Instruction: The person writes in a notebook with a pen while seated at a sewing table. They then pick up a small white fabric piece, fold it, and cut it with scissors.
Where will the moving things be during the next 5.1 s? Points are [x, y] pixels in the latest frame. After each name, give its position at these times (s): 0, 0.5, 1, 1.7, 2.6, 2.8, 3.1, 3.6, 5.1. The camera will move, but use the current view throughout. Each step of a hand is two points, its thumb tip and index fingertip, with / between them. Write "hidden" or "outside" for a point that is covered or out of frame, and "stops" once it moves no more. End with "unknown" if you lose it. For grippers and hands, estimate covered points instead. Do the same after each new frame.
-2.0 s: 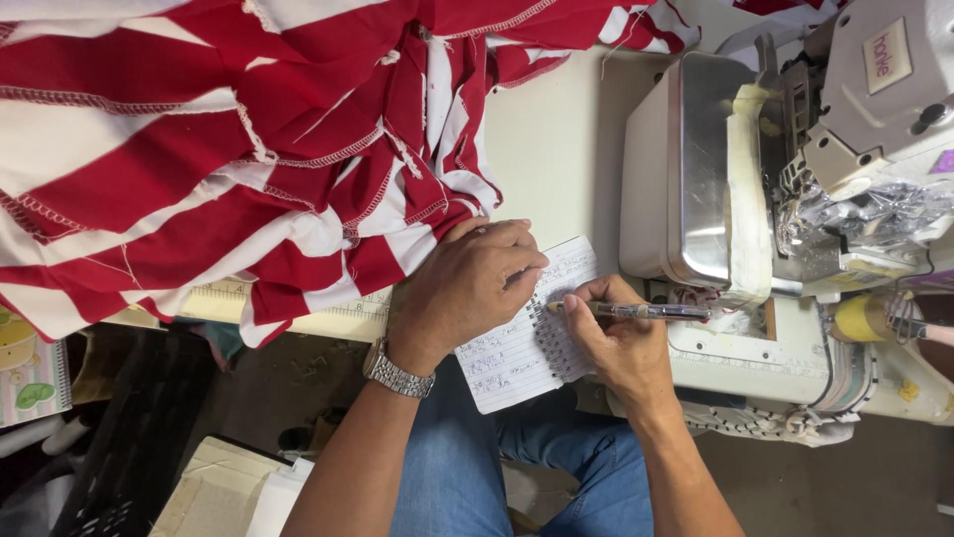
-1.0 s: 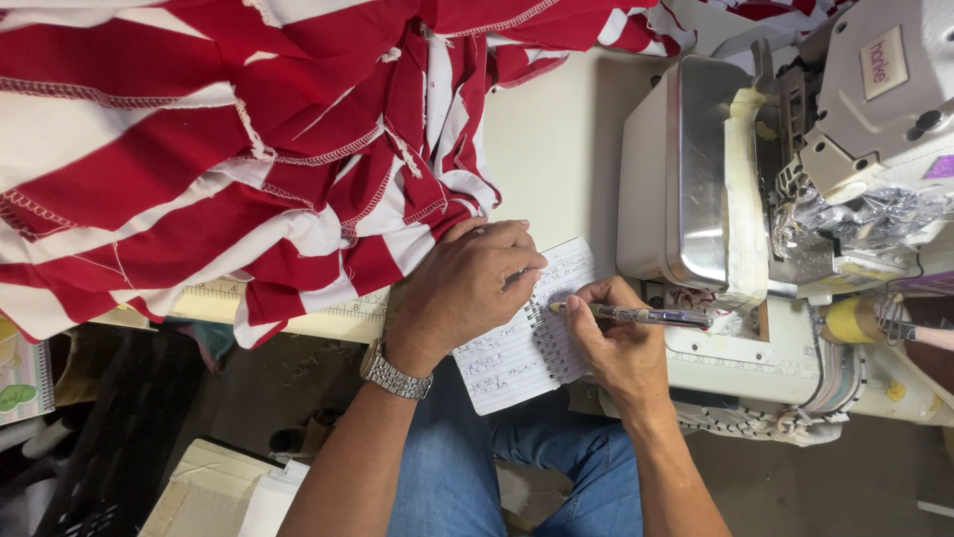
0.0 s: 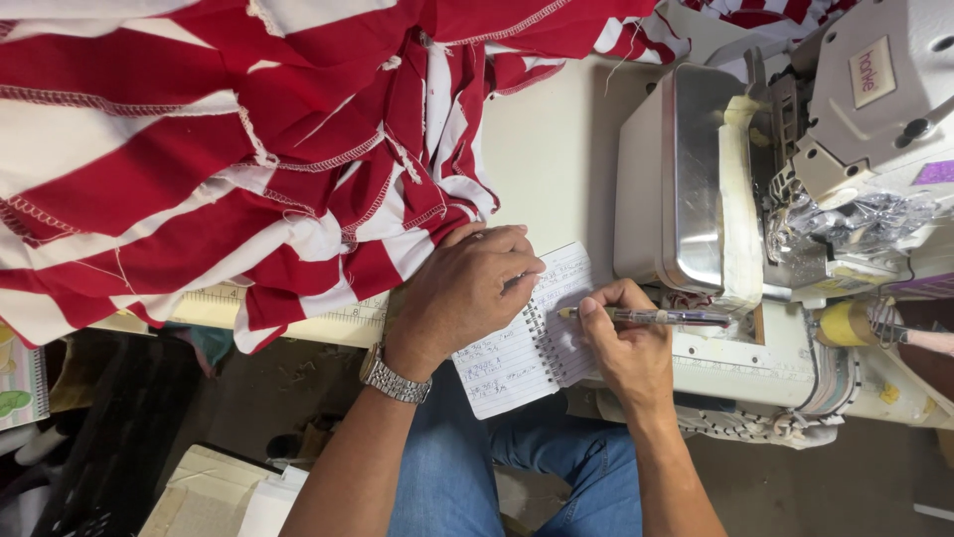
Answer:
multicolor ballpoint pen: [644, 316] [634, 316] [638, 316] [705, 360] [655, 319] [653, 320] [644, 317] [649, 313] [652, 314]
right hand: [585, 299]/[584, 312] [573, 303]/[577, 317] [580, 299]/[579, 313] [642, 340]/[621, 330] [592, 294]/[590, 302] [590, 297]/[590, 301] [580, 303]/[584, 310] [586, 301]/[587, 310] [591, 295]/[590, 309]

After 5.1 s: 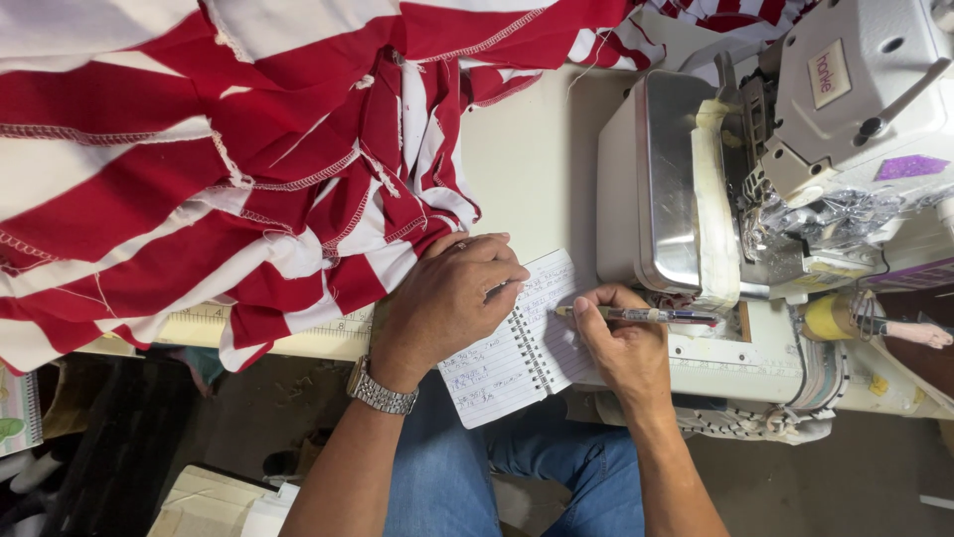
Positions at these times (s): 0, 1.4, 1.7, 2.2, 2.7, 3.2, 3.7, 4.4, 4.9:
multicolor ballpoint pen: [637, 315] [639, 314] [640, 318] [623, 405] [608, 408] [605, 408] [608, 412] [608, 411] [615, 417]
left hand: [516, 284]/[520, 278] [516, 286]/[520, 276] [517, 286]/[522, 276] [514, 282]/[527, 276] [519, 284]/[527, 277] [517, 286]/[525, 278] [507, 268]/[523, 260] [545, 445]/[532, 396] [555, 390]/[528, 344]
right hand: [576, 298]/[576, 312] [582, 297]/[580, 310] [581, 302]/[582, 308] [586, 368]/[590, 342] [577, 372]/[579, 346] [575, 366]/[577, 341] [577, 368]/[578, 345] [581, 366]/[587, 348] [582, 376]/[593, 356]

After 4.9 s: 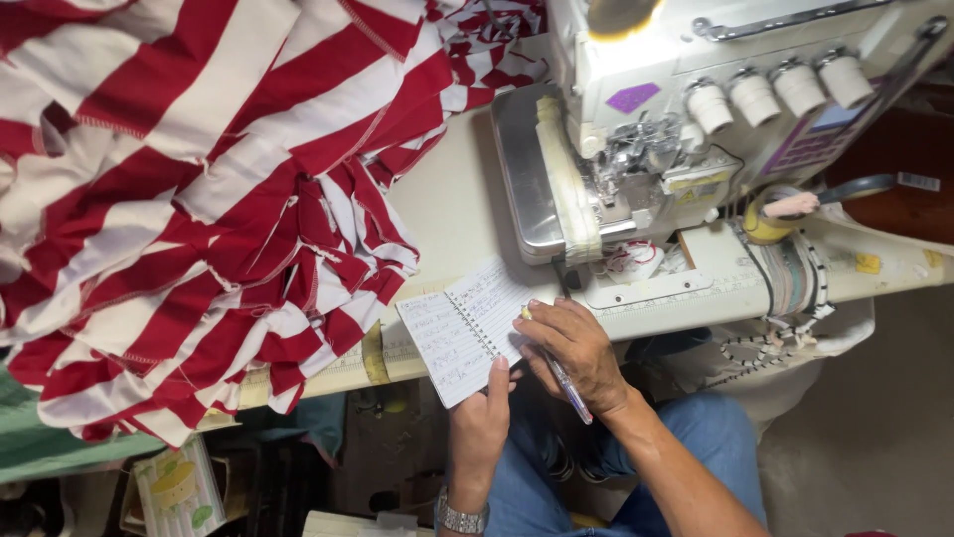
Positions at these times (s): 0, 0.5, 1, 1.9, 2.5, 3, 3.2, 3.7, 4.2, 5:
small spiral notebook with green cover: [474, 328] [477, 326] [487, 485] [444, 398] [398, 369] hidden hidden hidden hidden hidden
multicolor ballpoint pen: [558, 370] [668, 463] [632, 423] [492, 384] [467, 382] [449, 381] [443, 380] [718, 398] [717, 396] [734, 341]
left hand: [505, 363]/[486, 335] [472, 356]/[465, 335] [464, 497]/[462, 475] [403, 329]/[393, 315] [420, 363]/[409, 347] [421, 356]/[404, 347] [425, 364]/[409, 348] [486, 445]/[472, 411] stops
right hand: [524, 345]/[519, 326] [626, 437]/[620, 401] [604, 438]/[590, 426] [467, 404]/[461, 378] [409, 348]/[412, 356] [417, 367]/[412, 358] [461, 400]/[448, 390] [707, 414]/[729, 375] [706, 411]/[721, 375] [717, 340]/[725, 327]

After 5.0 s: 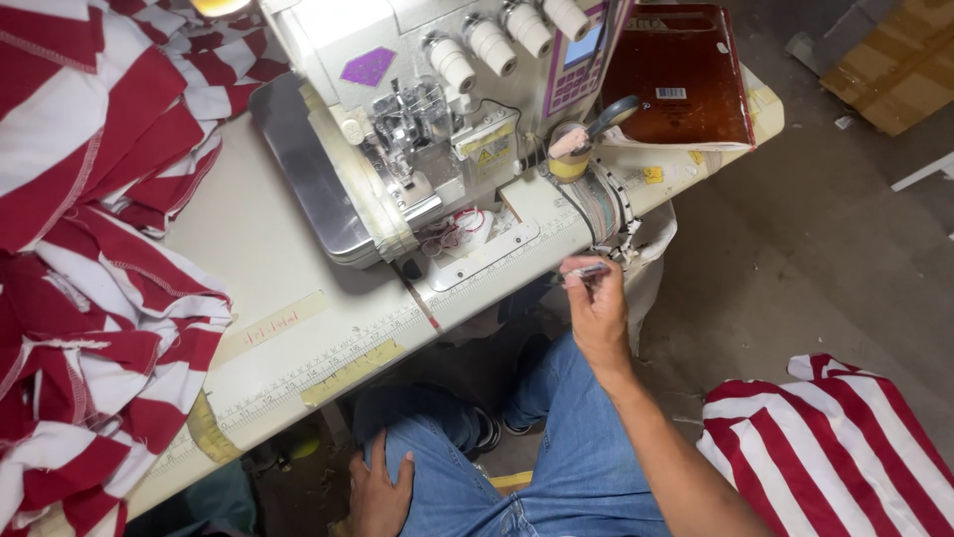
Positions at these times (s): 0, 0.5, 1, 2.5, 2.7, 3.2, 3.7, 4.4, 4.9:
stack of white fabric strips: outside outside outside outside outside outside outside [502, 432] [595, 328]
left hand: [407, 451]/[382, 431] [416, 453]/[388, 433] outside outside outside outside outside [493, 488]/[419, 378] [498, 424]/[473, 381]
right hand: [571, 276]/[574, 261] [577, 290]/[580, 282] [595, 316]/[612, 322] [531, 396]/[529, 376] [536, 394]/[533, 376] [533, 398]/[528, 380] outside/[398, 520] [513, 421]/[503, 383] [666, 307]/[661, 244]

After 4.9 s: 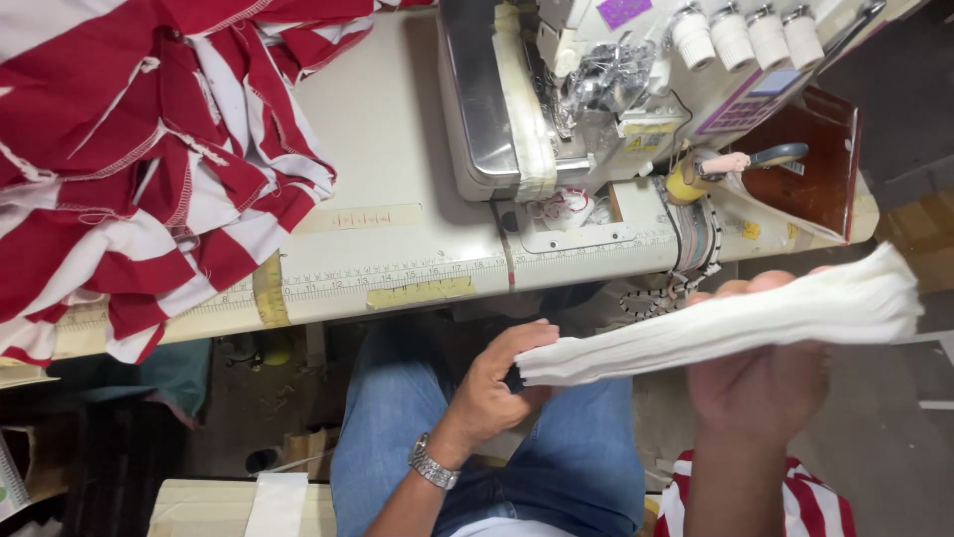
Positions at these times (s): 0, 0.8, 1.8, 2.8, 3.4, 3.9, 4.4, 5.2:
stack of white fabric strips: [715, 328] [524, 397] [512, 391] [507, 370] [434, 248] [411, 245] [394, 250] [415, 243]
left hand: [561, 386]/[556, 338] [527, 414]/[539, 365] [517, 380]/[505, 320] [496, 391]/[516, 321] [325, 254]/[292, 214] [314, 234]/[291, 195] [285, 244]/[263, 223] [416, 237]/[403, 203]
right hand: [806, 330]/[823, 275] [514, 405]/[517, 334] [535, 382]/[547, 378] [507, 392]/[503, 334] [576, 223]/[584, 198] [510, 275]/[510, 237] [508, 265]/[489, 244] [479, 281]/[483, 234]

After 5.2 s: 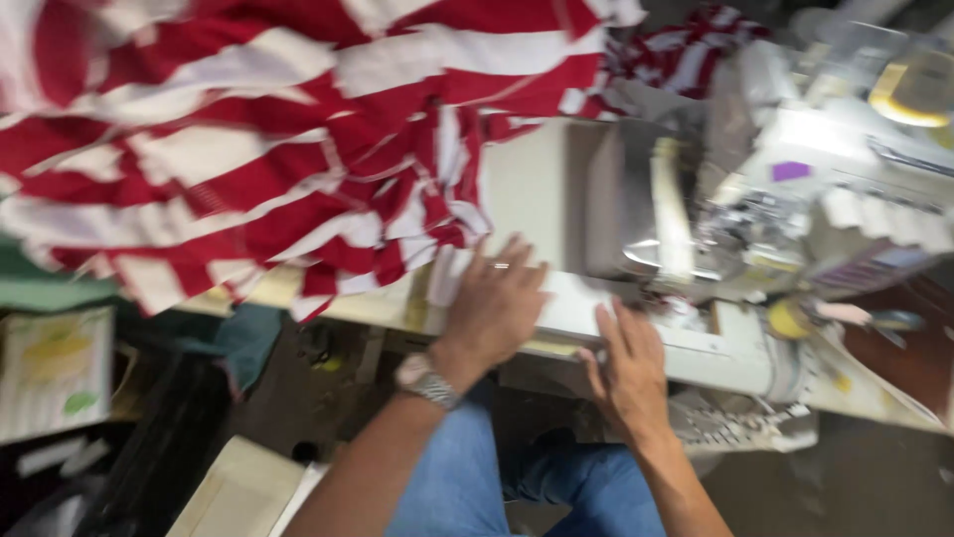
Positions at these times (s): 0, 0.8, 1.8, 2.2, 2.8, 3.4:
black scissors with pink-wrapped handle: [842, 313] [842, 313] [856, 316] [756, 388] [591, 507] [602, 442]
left hand: [552, 295]/[548, 265] [555, 290]/[553, 272] [511, 520]/[515, 505] [571, 524]/[567, 491] [597, 465]/[604, 438] [556, 353]/[570, 318]
right hand: [581, 350]/[600, 311] [610, 349]/[618, 318] [865, 328]/[858, 312] unknown

